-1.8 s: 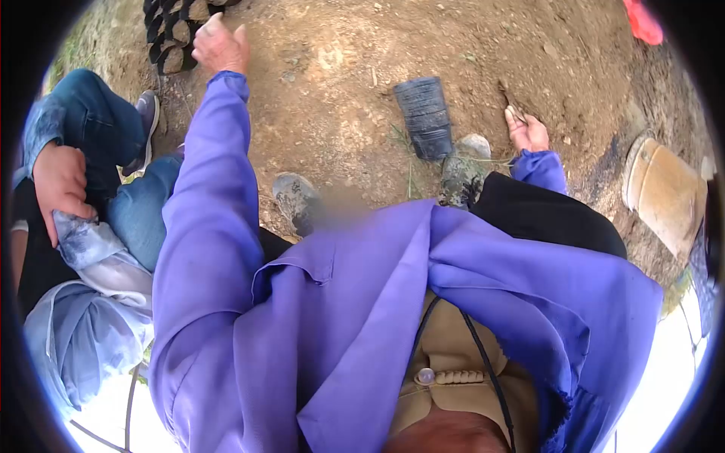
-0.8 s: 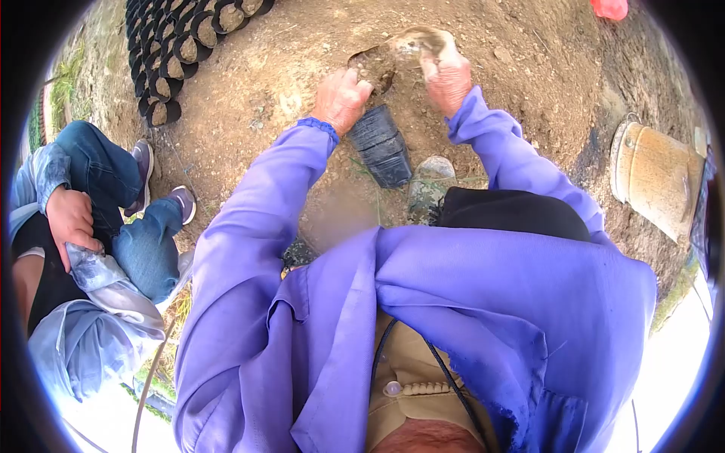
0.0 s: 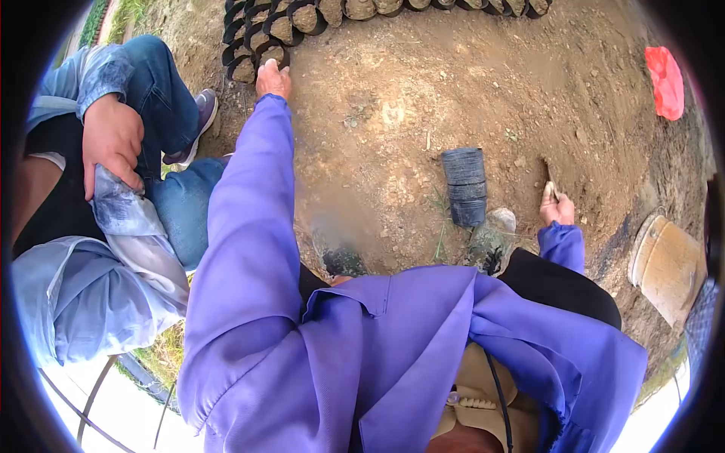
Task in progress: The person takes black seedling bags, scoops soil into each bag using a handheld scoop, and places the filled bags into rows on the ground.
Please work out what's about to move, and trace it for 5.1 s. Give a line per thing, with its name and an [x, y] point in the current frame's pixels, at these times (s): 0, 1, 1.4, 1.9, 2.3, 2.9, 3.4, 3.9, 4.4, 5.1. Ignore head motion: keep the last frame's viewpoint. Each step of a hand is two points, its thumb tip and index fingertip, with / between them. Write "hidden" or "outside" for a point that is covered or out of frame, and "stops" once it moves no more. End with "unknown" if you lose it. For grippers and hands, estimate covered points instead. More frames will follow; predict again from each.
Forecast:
white handheld scoop: [548, 181] [555, 164] [532, 105] [544, 151] [504, 104] [525, 159] [553, 163] [551, 177] [545, 120] [533, 178]
black seedling bag: hidden [504, 112] [500, 113] [470, 110] [471, 113] [425, 81] [301, 45] stops
black seedling bag: hidden hidden hidden hidden hidden hidden hidden [467, 151] [489, 113] [380, 59]
left hand: [285, 68]/[276, 67] [480, 120]/[489, 115] [474, 123]/[475, 120] [453, 119]/[455, 119] [451, 124]/[456, 122] [425, 102]/[415, 93] [311, 58]/[299, 55] [451, 165]/[449, 161] [474, 123]/[479, 122] [386, 81]/[376, 75]
right hand: [556, 192]/[552, 183] [557, 153]/[554, 150] [537, 117]/[538, 99] [554, 157]/[556, 145] [514, 111]/[513, 94] [535, 163]/[529, 153] [562, 175]/[557, 166] [562, 175]/[560, 171] [543, 123]/[540, 107] [547, 182]/[543, 176]

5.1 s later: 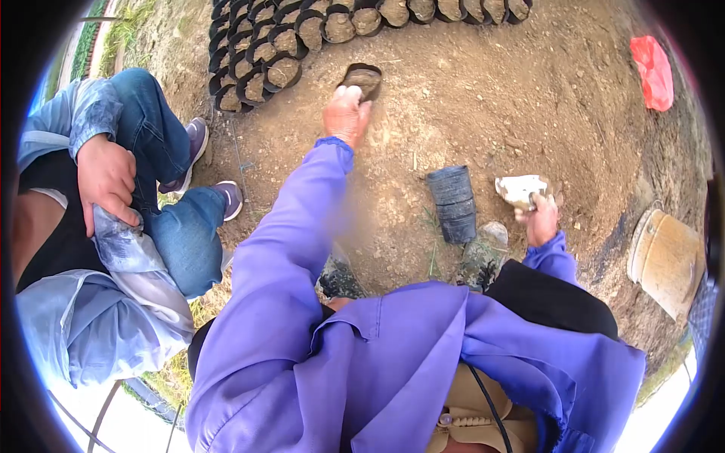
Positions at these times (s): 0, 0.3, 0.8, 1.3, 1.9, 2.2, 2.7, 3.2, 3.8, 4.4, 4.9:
white handheld scoop: [522, 189] [549, 199] [542, 189] [539, 153] [523, 176] [538, 195] [551, 181] [555, 160] [533, 158] [549, 151] [559, 164]
black seedling bag: [361, 83] [308, 60] stops
black seedling bag: hidden hidden [452, 161] [477, 120] [436, 99] [337, 48] stops
black seedling bag: hidden hidden hidden hidden hidden hidden [455, 174] [490, 124] [478, 107] [374, 38] [374, 38]
left hand: [369, 104]/[359, 99] [316, 79]/[306, 71] [436, 176]/[437, 171] [462, 141]/[468, 139] [433, 119]/[427, 113] [346, 67]/[338, 62] [436, 193]/[435, 186] [473, 143]/[478, 141] [467, 128]/[468, 118] [396, 87]/[394, 64] [450, 143]/[445, 136]
right hand: [536, 193]/[532, 187] [552, 210]/[549, 201] [557, 194]/[552, 190] [541, 151]/[536, 134] [539, 180]/[531, 172] [544, 202]/[541, 194] [560, 184]/[557, 179] [557, 151]/[556, 136] [544, 166]/[542, 156] [560, 160]/[555, 153] [563, 155]/[566, 160]

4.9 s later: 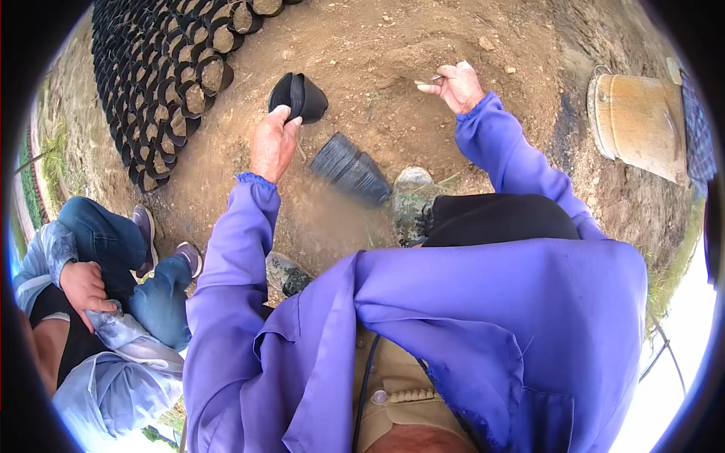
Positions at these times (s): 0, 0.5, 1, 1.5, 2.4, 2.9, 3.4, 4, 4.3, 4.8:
white handheld scoop: [437, 77] [399, 91] [345, 59] [414, 70] [444, 73] [354, 61] [431, 111] [473, 92] [457, 89] [369, 59]
black seedling bag: [288, 96] [331, 96] [308, 90] [302, 81] [234, 54] stops
black seedling bag: [313, 102] [360, 115] [347, 96] [347, 96] [352, 79] [342, 87] [302, 51] [256, 36] stops
black seedling bag: hidden hidden hidden hidden hidden hidden hidden hidden [311, 123] [330, 88]
left hand: [303, 124]/[295, 121] [333, 105]/[337, 106] [303, 117]/[305, 112] [299, 99]/[292, 95] [350, 91]/[346, 86] [325, 107]/[325, 102] [312, 71]/[298, 70] [322, 146]/[318, 136] [308, 128]/[300, 124] [326, 103]/[329, 100]
right hand: [437, 66]/[441, 69] [393, 79]/[391, 70] [352, 70]/[340, 51] [430, 70]/[421, 68] [451, 63]/[451, 64] [371, 65]/[362, 46] [447, 111]/[441, 107] [485, 90]/[481, 87] [463, 83]/[460, 83] [376, 66]/[367, 45]

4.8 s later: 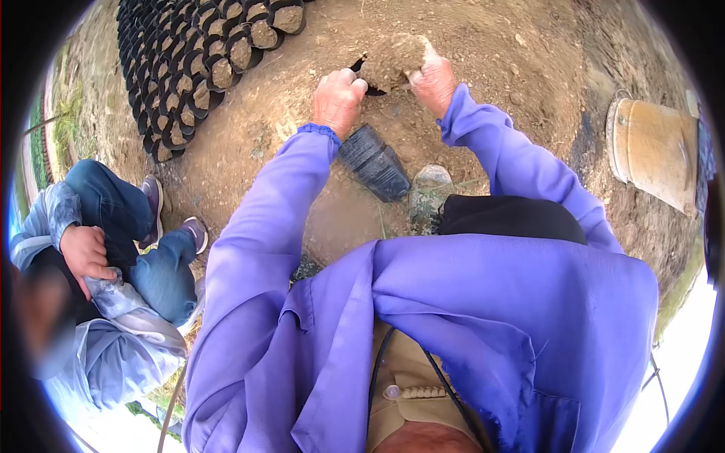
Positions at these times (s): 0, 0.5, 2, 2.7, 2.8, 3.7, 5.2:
white handheld scoop: [406, 54] [444, 98] [406, 57] [480, 62] [482, 62] [423, 47] [490, 57]
black seedling bag: [368, 76] [362, 54] [313, 4] stops
black seedling bag: hidden hidden [383, 81] outside outside stops
black seedling bag: hidden hidden hidden hidden hidden [387, 71] outside
left hand: [358, 92]/[362, 89] [360, 76]/[355, 66] [367, 99]/[370, 93] [349, 7]/[342, 1] [355, 9]/outside [371, 89]/[375, 84] [342, 114]/[341, 111]
right hand: [412, 61]/[405, 40] [462, 97]/[458, 90] [425, 58]/[420, 40] [495, 72]/[490, 68] [496, 68]/[493, 63] [430, 58]/[423, 39] [492, 52]/[498, 48]

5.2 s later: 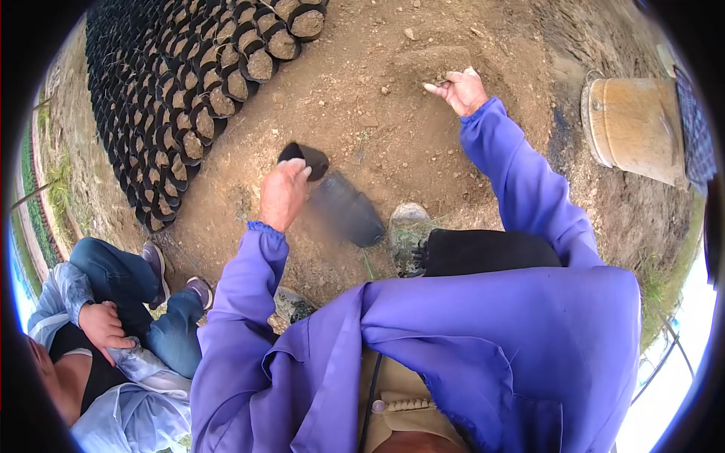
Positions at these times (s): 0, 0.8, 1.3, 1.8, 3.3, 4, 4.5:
white handheld scoop: [444, 79] [418, 110] [417, 119] [421, 140] outside [457, 43] [409, 20]
black seedling bag: [305, 161] [336, 109] [332, 5] stops
left hand: [306, 175]/[304, 173] [333, 132]/[327, 127] [345, 25]/[337, 20] [438, 82]/[438, 76] [362, 99]/[317, 55] [361, 100]/[320, 53] [360, 107]/[319, 54]
right hand: [445, 74]/[451, 67] [434, 109]/[432, 99] [433, 120]/[430, 114] [428, 128]/[423, 119] outside [462, 43]/[457, 43] [415, 16]/[417, 18]

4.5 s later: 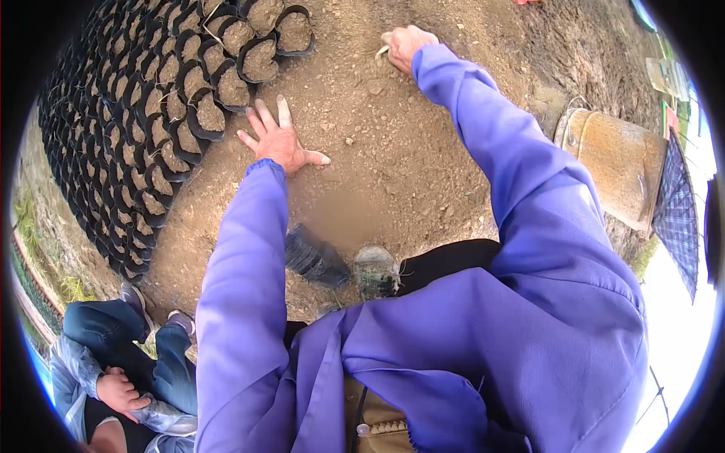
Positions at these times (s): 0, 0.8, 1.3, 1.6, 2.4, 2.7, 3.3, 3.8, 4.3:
white handheld scoop: [383, 50] [438, 104] [371, 153] [308, 199] [400, 263] [401, 262] [412, 249] [328, 245] [384, 229]
stack of black seedling bags: [316, 257] [316, 257] [316, 257] [316, 257] [319, 272] [331, 286] [326, 290] stops
black seedling bag: hidden hidden hidden hidden hidden hidden [319, 328] [314, 308] [313, 304]
left hand: [323, 162]/[276, 98] [407, 191]/[386, 132] [255, 219]/[233, 194] [247, 223]/[230, 201] [307, 283]/[311, 273] [324, 291]/[327, 281] [307, 284]/[306, 279] [302, 264]/[303, 262] [304, 261]/[306, 258]
right hand: [390, 47]/[392, 47] [447, 104]/[444, 101] [382, 149]/[372, 144] [317, 193]/[305, 190] [404, 263]/[404, 247] [415, 260]/[408, 254] [417, 242]/[416, 229] [347, 244]/[335, 232] [388, 237]/[386, 226]

